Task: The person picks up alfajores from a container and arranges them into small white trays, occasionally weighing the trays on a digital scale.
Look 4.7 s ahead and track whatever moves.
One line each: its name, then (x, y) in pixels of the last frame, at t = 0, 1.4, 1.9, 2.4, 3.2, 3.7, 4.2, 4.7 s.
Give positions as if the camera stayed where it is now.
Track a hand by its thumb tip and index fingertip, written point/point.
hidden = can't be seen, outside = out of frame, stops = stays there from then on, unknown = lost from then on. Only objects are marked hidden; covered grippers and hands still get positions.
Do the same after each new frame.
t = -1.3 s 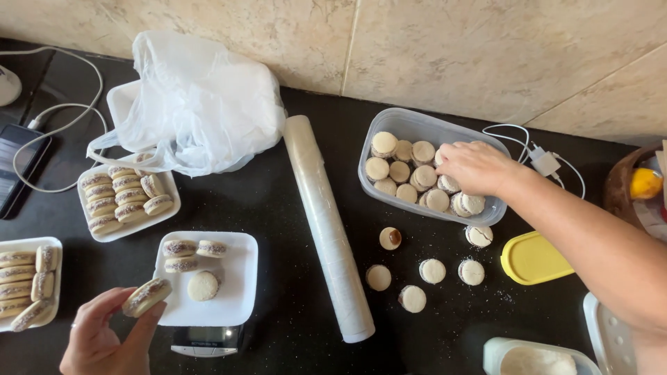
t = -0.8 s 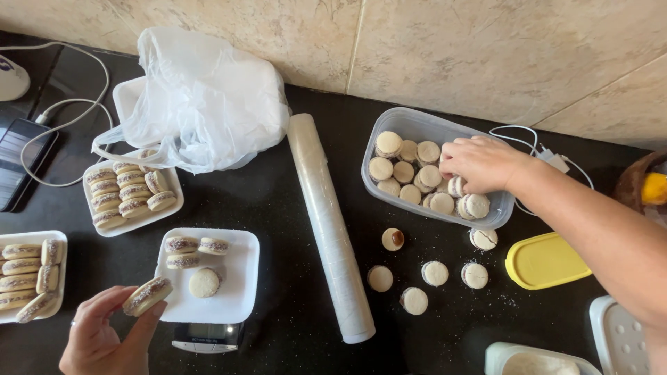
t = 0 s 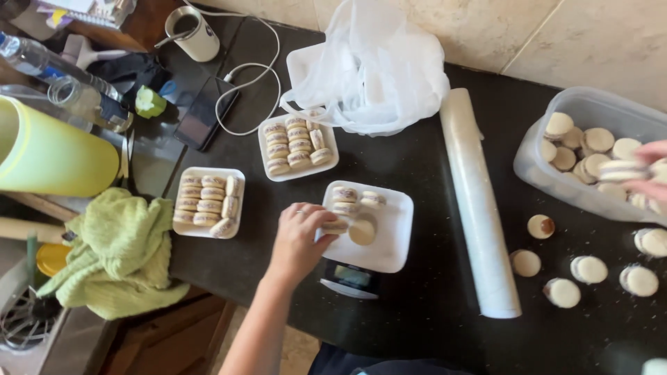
white foam tray: (367, 226) (367, 226) (367, 226) (362, 221) (365, 219) (370, 221) (354, 228) (348, 234)
left hand: (337, 235)/(332, 218) (338, 229)/(328, 206) (338, 227)/(330, 202) (337, 232)/(329, 188) (342, 232)/(336, 188) (339, 231)/(337, 193) (335, 240)/(316, 206) (330, 248)/(308, 212)

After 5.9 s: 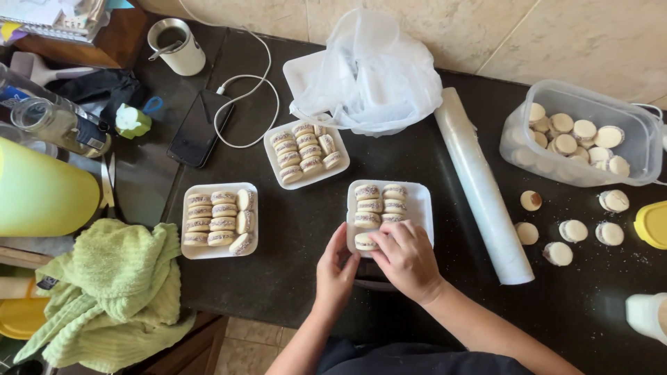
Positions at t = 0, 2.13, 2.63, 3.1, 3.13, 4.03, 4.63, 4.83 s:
alfajor sandwich cookie: (610, 136) (610, 136) (610, 136) (613, 137) (611, 136) (403, 245) (394, 238) (399, 241)
right hand: (369, 243)/(370, 238) (416, 237)/(435, 190) (645, 138)/(641, 131) (603, 143)/(622, 144) (599, 143)/(624, 141) (409, 250)/(412, 235) (399, 243)/(410, 228) (489, 210)/(497, 200)

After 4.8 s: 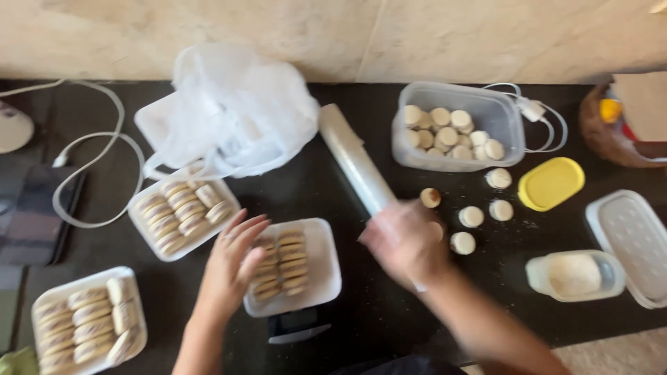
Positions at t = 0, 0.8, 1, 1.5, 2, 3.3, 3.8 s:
alfajor sandwich cookie: hidden (448, 133) (446, 134) (447, 128) (324, 236) (315, 236) (315, 236)
left hand: (264, 249)/(268, 224) (229, 261)/(232, 235) (229, 261)/(233, 234) (233, 263)/(237, 239) (265, 235)/(272, 219) (257, 242)/(265, 226) (230, 259)/(237, 237)
right hand: (375, 230)/(379, 219) (443, 133)/(461, 145) (439, 137)/(459, 143) (445, 138)/(466, 119) (323, 245)/(331, 220) (445, 168)/(451, 154) (500, 145)/(477, 143)

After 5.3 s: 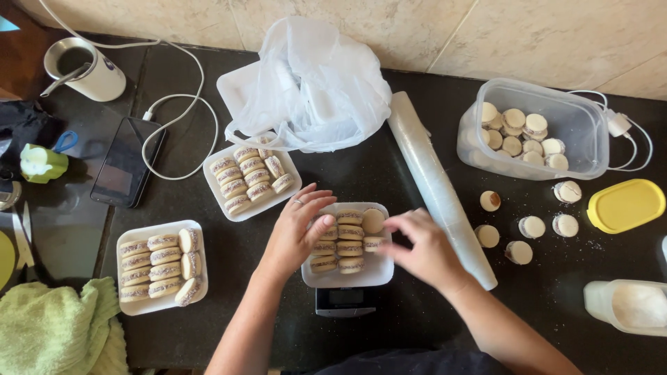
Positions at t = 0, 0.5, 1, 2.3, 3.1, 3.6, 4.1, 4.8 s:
alfajor sandwich cookie: (374, 244) (376, 241) (376, 241) (378, 229) (372, 234) stops
left hand: (334, 218)/(335, 200) (375, 262)/(363, 189) (374, 254)/(359, 185) (371, 259)/(366, 203) (321, 277)/(296, 223) (313, 227)/(318, 199) (318, 231)/(321, 198) (317, 303)/(292, 233)
right hand: (379, 244)/(381, 229) (371, 231)/(382, 210) (384, 225)/(382, 198) (376, 235)/(381, 218) (403, 283)/(405, 263) (353, 270)/(359, 259) (351, 270)/(360, 258) (307, 278)/(300, 269)

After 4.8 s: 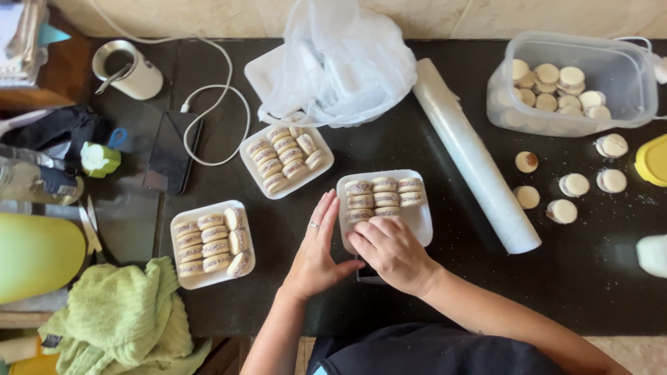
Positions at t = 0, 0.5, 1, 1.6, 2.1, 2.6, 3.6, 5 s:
left hand: (365, 268)/(338, 201) (364, 252)/(352, 228) (371, 237)/(368, 231) (369, 241)/(368, 228) (369, 240)/(368, 228) (370, 241)/(365, 226) (373, 240)/(370, 226) (372, 242)/(365, 232)
right hand: (356, 241)/(349, 234) (363, 244)/(364, 231) (394, 238)/(392, 227) (403, 239)/(399, 226) (403, 238)/(404, 225) (396, 239)/(400, 224) (402, 238)/(403, 223) (599, 100)/(590, 103)

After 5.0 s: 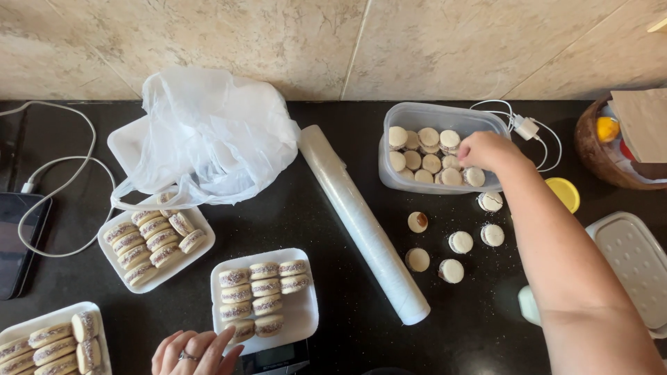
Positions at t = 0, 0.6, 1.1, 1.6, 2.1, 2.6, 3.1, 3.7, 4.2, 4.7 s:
alfajor sandwich cookie: (473, 176) (450, 173) (313, 306) (288, 306) (293, 303) stops
left hand: (239, 338)/(230, 329) (234, 344)/(223, 333) (256, 353)/(219, 317) (259, 358)/(207, 316) (232, 368)/(171, 331) (225, 361)/(170, 332) unknown
right hand: (464, 163)/(459, 165) (449, 183)/(450, 170) (316, 313)/(316, 296) (287, 310)/(286, 298) (331, 301)/(339, 281) (351, 295)/(359, 278) (343, 303)/(349, 287) (323, 327)/(324, 316) (321, 327)/(320, 319) (451, 212)/(453, 212)

